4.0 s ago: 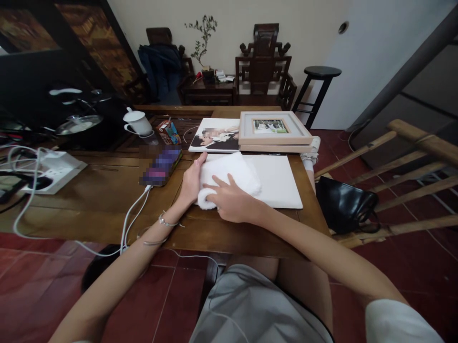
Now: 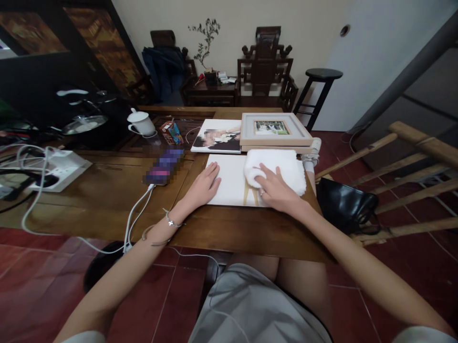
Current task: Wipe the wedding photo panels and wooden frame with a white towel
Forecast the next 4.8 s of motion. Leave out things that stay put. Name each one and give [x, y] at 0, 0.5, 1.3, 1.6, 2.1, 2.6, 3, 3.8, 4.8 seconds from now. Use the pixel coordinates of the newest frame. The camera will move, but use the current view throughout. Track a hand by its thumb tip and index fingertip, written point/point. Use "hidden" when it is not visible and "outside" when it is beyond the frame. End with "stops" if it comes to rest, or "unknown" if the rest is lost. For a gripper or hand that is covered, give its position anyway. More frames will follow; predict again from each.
white towel: [276, 171] [272, 203] [256, 179] [258, 204] [248, 163] [234, 192] [251, 165] [277, 161] [286, 170]
right hand: [264, 189]/[253, 184] [265, 233]/[249, 229] [240, 202]/[230, 198] [241, 233]/[229, 227] [232, 180]/[222, 172] [231, 217]/[219, 221] [239, 170]/[231, 171] [270, 158]/[262, 161] [279, 185]/[272, 187]

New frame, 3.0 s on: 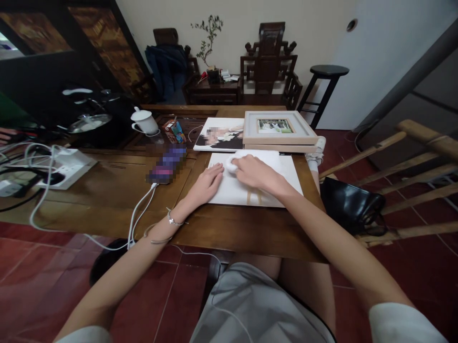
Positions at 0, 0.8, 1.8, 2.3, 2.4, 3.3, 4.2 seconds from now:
white towel: [254, 164] [281, 160] [290, 169] [290, 186] [294, 198] [262, 195] [290, 183]
dark wedding photo panel with white back: [253, 181] [254, 179] [253, 179] [250, 178] [251, 178] [253, 171] [253, 174]
left hand: [224, 174]/[228, 169] [224, 179]/[227, 170] [223, 176]/[221, 165] [223, 176]/[222, 165] [223, 176]/[223, 165] [215, 172]/[215, 160] [190, 147]/[194, 128]
right hand: [242, 169]/[234, 170] [274, 157]/[265, 160] [283, 185]/[276, 187] [282, 212]/[271, 214] [292, 230]/[280, 233] [265, 230]/[250, 233] [283, 213]/[294, 220]

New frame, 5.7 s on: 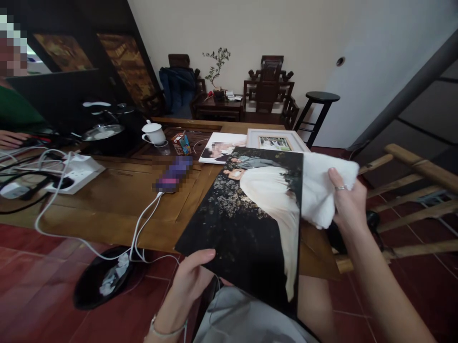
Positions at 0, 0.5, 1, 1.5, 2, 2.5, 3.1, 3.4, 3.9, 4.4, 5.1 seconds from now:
white towel: [326, 188] [291, 199] [286, 205] stops
dark wedding photo panel with white back: [249, 215] [208, 204] [199, 208] [198, 207] [199, 190] [198, 174] [213, 158] [212, 159] [217, 161] [218, 161] [225, 161]
white wedding portrait panel: [223, 147] [223, 147] [223, 147] [223, 148] [220, 144] [215, 136] [212, 141] [216, 144] [220, 144] [222, 144] [225, 143]
left hand: [216, 254]/[220, 263] [190, 240]/[189, 238] [181, 239]/[182, 237] [180, 235]/[181, 233] [181, 213]/[181, 207] [187, 187]/[188, 181] [211, 155]/[213, 154] [217, 162]/[214, 158] [213, 150]/[214, 152] [215, 150]/[214, 152] [215, 152]/[216, 156]
right hand: [326, 171]/[324, 174] [271, 224]/[283, 223] [238, 164]/[235, 157] [230, 163]/[233, 155] [234, 152]/[230, 148] [237, 143]/[230, 141] [229, 146]/[226, 146] [231, 151]/[227, 149] [232, 158]/[230, 153] [230, 160]/[231, 155] [295, 150]/[306, 147]

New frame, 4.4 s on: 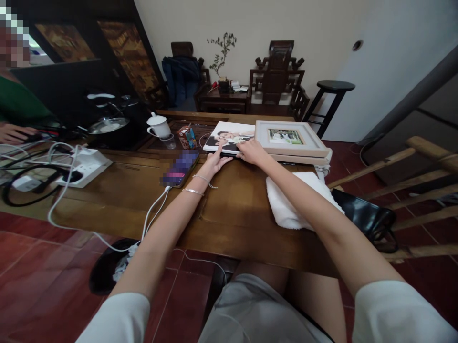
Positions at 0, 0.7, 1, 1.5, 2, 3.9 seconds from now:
wooden frame with garden wedding photo: [286, 136] [285, 137] [284, 138] [286, 138] [286, 136] [222, 185]
right hand: [238, 155]/[239, 149] [306, 144]/[319, 141] [311, 147]/[314, 148] [311, 146]/[317, 147] [312, 145]/[317, 145] [310, 201]/[321, 200]

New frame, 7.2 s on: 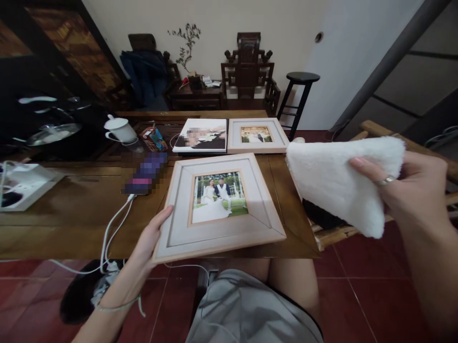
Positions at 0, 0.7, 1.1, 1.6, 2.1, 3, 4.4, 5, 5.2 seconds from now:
white towel: [343, 181] [312, 154] [278, 181] [275, 177] [241, 148] [278, 149] [294, 192] [261, 203] [237, 200]
wooden frame with garden wedding photo: [218, 197] [238, 185] [239, 185] [237, 181] [238, 182] [238, 182] [236, 182] [237, 180] [238, 177]
left hand: [176, 213]/[185, 208] [205, 188]/[204, 187] [201, 191]/[207, 173] [206, 183]/[215, 169] [203, 185]/[216, 169] [204, 185]/[215, 170] [203, 184]/[214, 171] stops
right hand: [351, 160]/[360, 168] [316, 176]/[309, 167] [282, 199]/[260, 196] [280, 195]/[259, 192] [235, 166]/[228, 167] [273, 161]/[261, 164] [293, 214]/[271, 208] [242, 224]/[229, 222] [215, 224]/[211, 225]

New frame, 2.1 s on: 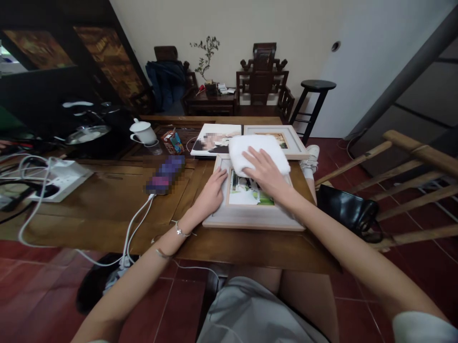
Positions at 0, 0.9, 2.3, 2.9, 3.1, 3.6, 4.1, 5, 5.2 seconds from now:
white towel: [258, 154] [295, 157] [313, 202] [278, 211] [253, 207] [311, 208] [276, 160] [282, 195] [280, 167]
right hand: [251, 172]/[243, 172] [289, 169]/[276, 171] [312, 225]/[288, 217] [258, 231]/[244, 228] [231, 230]/[226, 230] [302, 225]/[280, 222] [277, 170]/[261, 169] [278, 215]/[256, 207] [276, 182]/[257, 175]

